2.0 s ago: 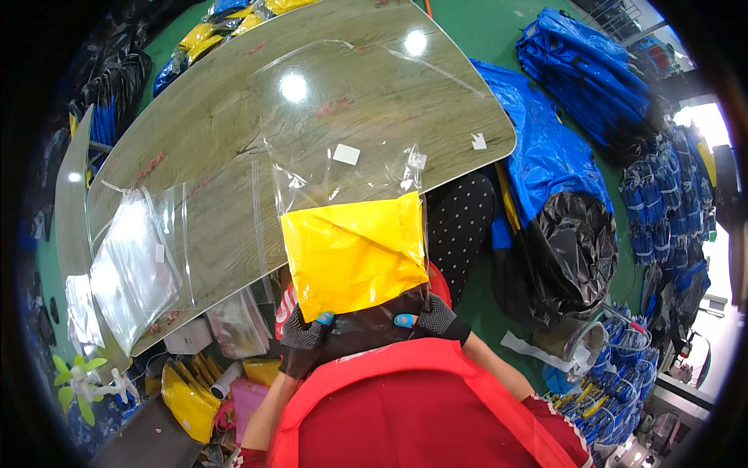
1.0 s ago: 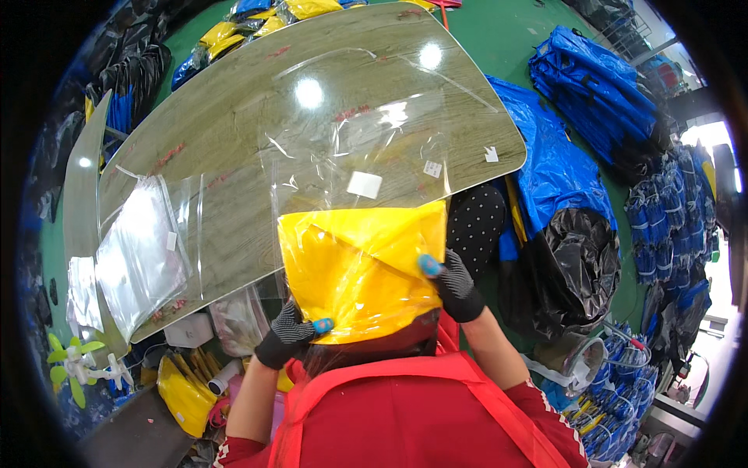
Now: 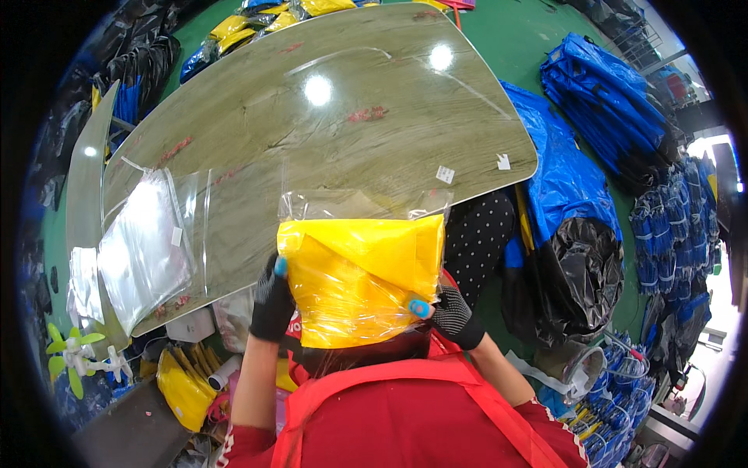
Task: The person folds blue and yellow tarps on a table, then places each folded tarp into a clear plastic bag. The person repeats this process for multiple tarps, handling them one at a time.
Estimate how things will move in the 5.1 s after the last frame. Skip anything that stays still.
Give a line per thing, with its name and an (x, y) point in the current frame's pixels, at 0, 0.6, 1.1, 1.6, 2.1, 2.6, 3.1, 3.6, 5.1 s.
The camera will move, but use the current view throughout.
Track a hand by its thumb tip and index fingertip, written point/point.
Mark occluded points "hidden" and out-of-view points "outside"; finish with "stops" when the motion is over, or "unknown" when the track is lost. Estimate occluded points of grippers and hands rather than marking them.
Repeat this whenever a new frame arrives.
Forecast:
yellow and black folded tarp: (362, 284) (374, 283) (378, 321) (363, 273) (360, 299) (368, 303) (354, 294) (349, 303) (356, 264)
clear plastic bag: (362, 263) (374, 276) (379, 340) (363, 280) (358, 304) (367, 308) (354, 298) (349, 299) (354, 237)
left hand: (305, 278)/(307, 258) (336, 340)/(337, 304) (278, 230)/(288, 182) (282, 174)/(292, 163) (331, 240)/(297, 194) (370, 293)/(368, 270) (302, 254)/(291, 219) (263, 199)/(265, 189) (269, 160)/(284, 156)
right hand: (410, 290)/(406, 267) (442, 287)/(418, 276) (427, 194)/(416, 184) (434, 161)/(426, 162) (396, 278)/(380, 200) (384, 272)/(393, 203) (430, 245)/(432, 221) (426, 187)/(433, 181) (418, 135)/(410, 130)

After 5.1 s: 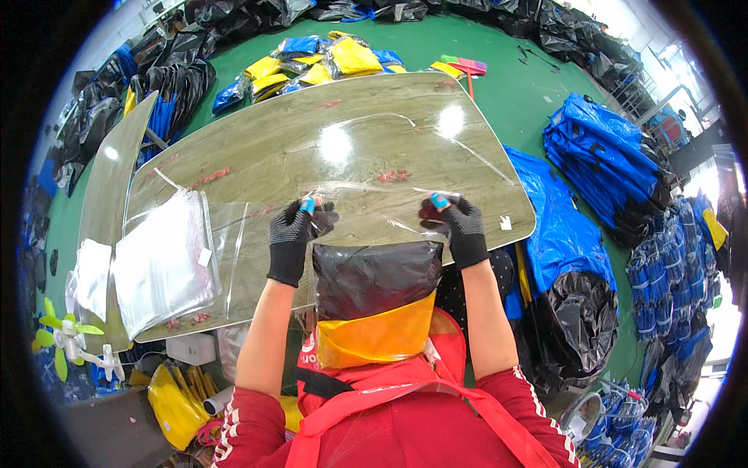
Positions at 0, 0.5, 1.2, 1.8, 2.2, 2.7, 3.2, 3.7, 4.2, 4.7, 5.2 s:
yellow and black folded tarp: (376, 304) (376, 301) (378, 294) (383, 304) (285, 29) hidden hidden hidden hidden hidden hidden
clear plastic bag: (376, 281) (375, 283) (376, 278) (383, 300) (295, 29) hidden hidden hidden hidden hidden hidden
blue and black tarp: (567, 260) (567, 260) (567, 260) (567, 260) (567, 260) (567, 260) (543, 225) (400, 246) (370, 230) (349, 212) (341, 215)
left hand: (310, 204)/(322, 203) (324, 210)/(329, 199) (288, 207)/(307, 212) (371, 290)/(385, 263) (173, 214)/(220, 142) (417, 212)/(414, 165) (302, 168)/(326, 173) (256, 186)/(271, 179) (214, 207)/(208, 202) (419, 231)/(429, 209) (412, 237)/(423, 220)
right hand: (437, 197)/(430, 193) (342, 202)/(344, 194) (456, 209)/(440, 203) (415, 275)/(407, 242) (357, 158)/(352, 143) (498, 246)/(505, 233) (490, 329)/(490, 307) (510, 234)/(520, 242) (536, 176)/(538, 188) (471, 195)/(458, 197) (432, 212)/(439, 218)

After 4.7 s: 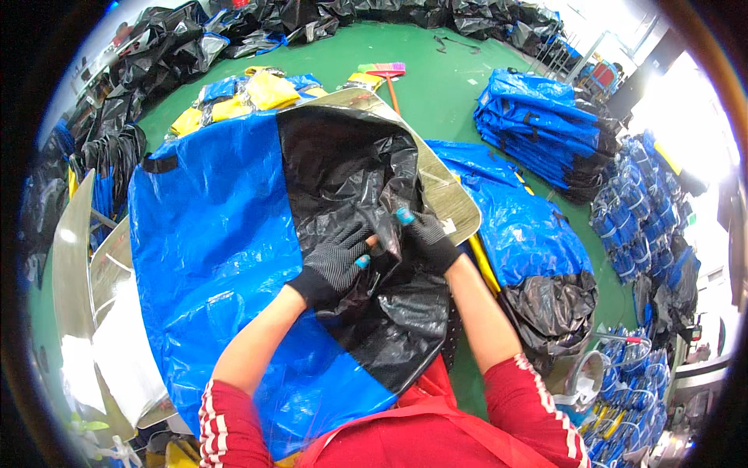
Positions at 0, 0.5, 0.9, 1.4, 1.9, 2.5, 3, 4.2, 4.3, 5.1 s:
blue and black tarp: (286, 263) (281, 267) (304, 269) (300, 272) (308, 251) (315, 280) (301, 303) (308, 259) (308, 258) (315, 265)
left hand: (359, 263)/(365, 237) (355, 270)/(362, 249) (359, 268)/(359, 235) (413, 288)/(410, 245) (402, 285)/(404, 255) (376, 412)/(365, 362) outside/(320, 452) (398, 265)/(410, 243) (408, 269)/(421, 248) (424, 303)/(436, 275)
right hand: (404, 210)/(393, 214) (370, 238)/(380, 240) (484, 217)/(491, 232) (451, 218)/(449, 207) (485, 219)/(494, 223) (395, 187)/(400, 164) (385, 185)/(384, 154) (465, 218)/(485, 236) (465, 215)/(481, 234) (565, 240)/(556, 232)

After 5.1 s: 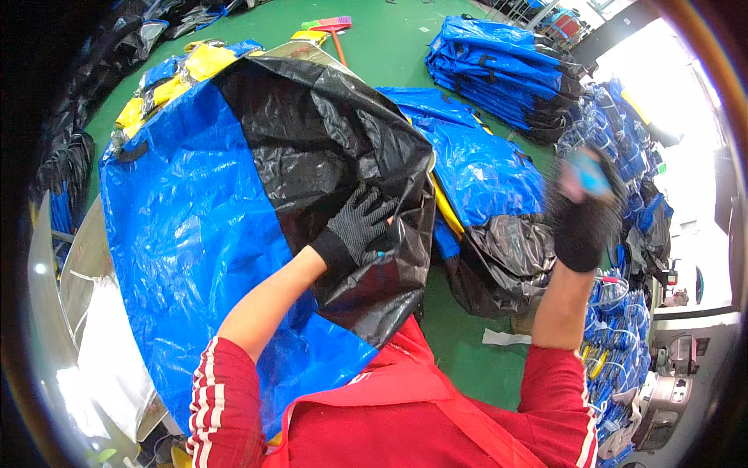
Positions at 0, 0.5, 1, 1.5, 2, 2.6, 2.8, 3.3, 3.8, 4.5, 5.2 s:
blue and black tarp: (263, 228) (245, 240) (268, 258) (262, 258) (271, 252) (266, 226) (272, 214) (279, 218) (260, 199) (256, 212) (278, 198)
left hand: (384, 252)/(393, 221) (274, 188)/(255, 159) (127, 254)/(123, 239) (183, 255)/(161, 226) (313, 234)/(308, 193) (336, 183)/(341, 155) (358, 180)/(364, 150) (353, 188)/(369, 172) (241, 238)/(254, 222) (150, 333)/(130, 325) (292, 228)/(285, 190)
right hand: (531, 168)/(519, 160) (247, 70)/(246, 52) (351, 186)/(324, 186) (321, 172)/(309, 130) (372, 265)/(357, 238) (390, 170)/(406, 162) (377, 188)/(386, 189) (417, 200)/(410, 158) (339, 160)/(341, 152) (344, 176)/(355, 164) (386, 156)/(390, 122)

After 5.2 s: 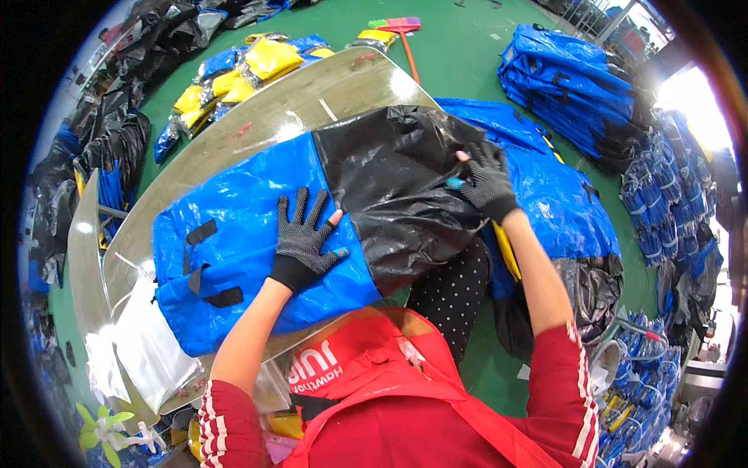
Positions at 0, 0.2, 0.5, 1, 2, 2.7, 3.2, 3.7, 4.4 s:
blue and black tarp: (333, 222) (322, 229) (329, 233) (321, 237) (331, 239) (344, 236) (293, 249) stops
left hand: (346, 254)/(342, 214) (339, 250)/(340, 216) (343, 238)/(359, 223) (200, 277)/(218, 259) (395, 240)/(378, 192) (430, 246)/(416, 195) (308, 259)/(301, 225) (199, 257)/(172, 252) (201, 232)/(217, 219)
right hand: (451, 190)/(459, 153) (407, 279)/(394, 249) (381, 187)/(390, 179) (394, 164)/(406, 163) (405, 180)/(396, 161) (455, 224)/(465, 203) (308, 276)/(311, 219) (268, 245)/(268, 208) (295, 290)/(289, 268)

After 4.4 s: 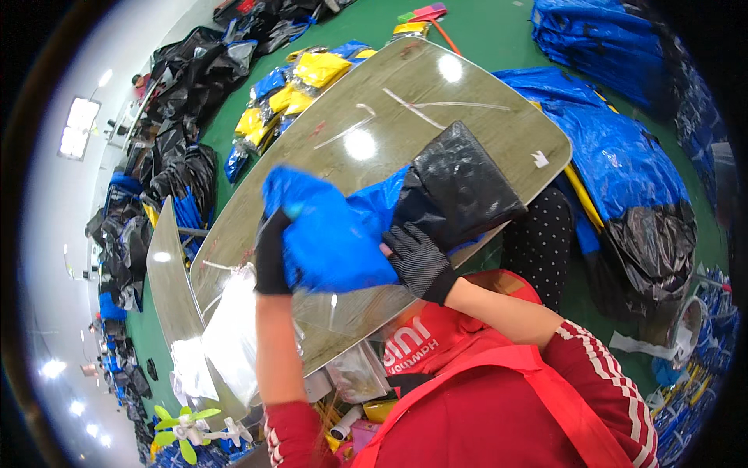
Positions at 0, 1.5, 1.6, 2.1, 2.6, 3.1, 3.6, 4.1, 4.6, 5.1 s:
blue and black tarp: (386, 216) (506, 152) (502, 180) (498, 262) (476, 275) (413, 327) (421, 320) stops
clear plastic bag: (298, 322) (298, 322) (298, 322) (335, 257) (343, 256) (348, 257) (353, 227) (351, 223) (349, 222) (383, 218)
left hand: (298, 211)/(311, 202) (450, 188)/(446, 167) (463, 221)/(445, 204) (403, 277)/(388, 272) (383, 264)/(381, 260) (377, 296)/(374, 283) (388, 298)/(375, 277) (388, 300)/(371, 278) (386, 300)/(369, 277) (363, 294)/(342, 284)
right hand: (393, 262)/(385, 242) (543, 197)/(545, 167) (543, 202)/(541, 183) (537, 247)/(527, 219) (507, 263)/(498, 236) (414, 232)/(416, 242) (434, 245)/(439, 246) (438, 236)/(430, 233) (436, 233)/(437, 236) (466, 269)/(460, 258)

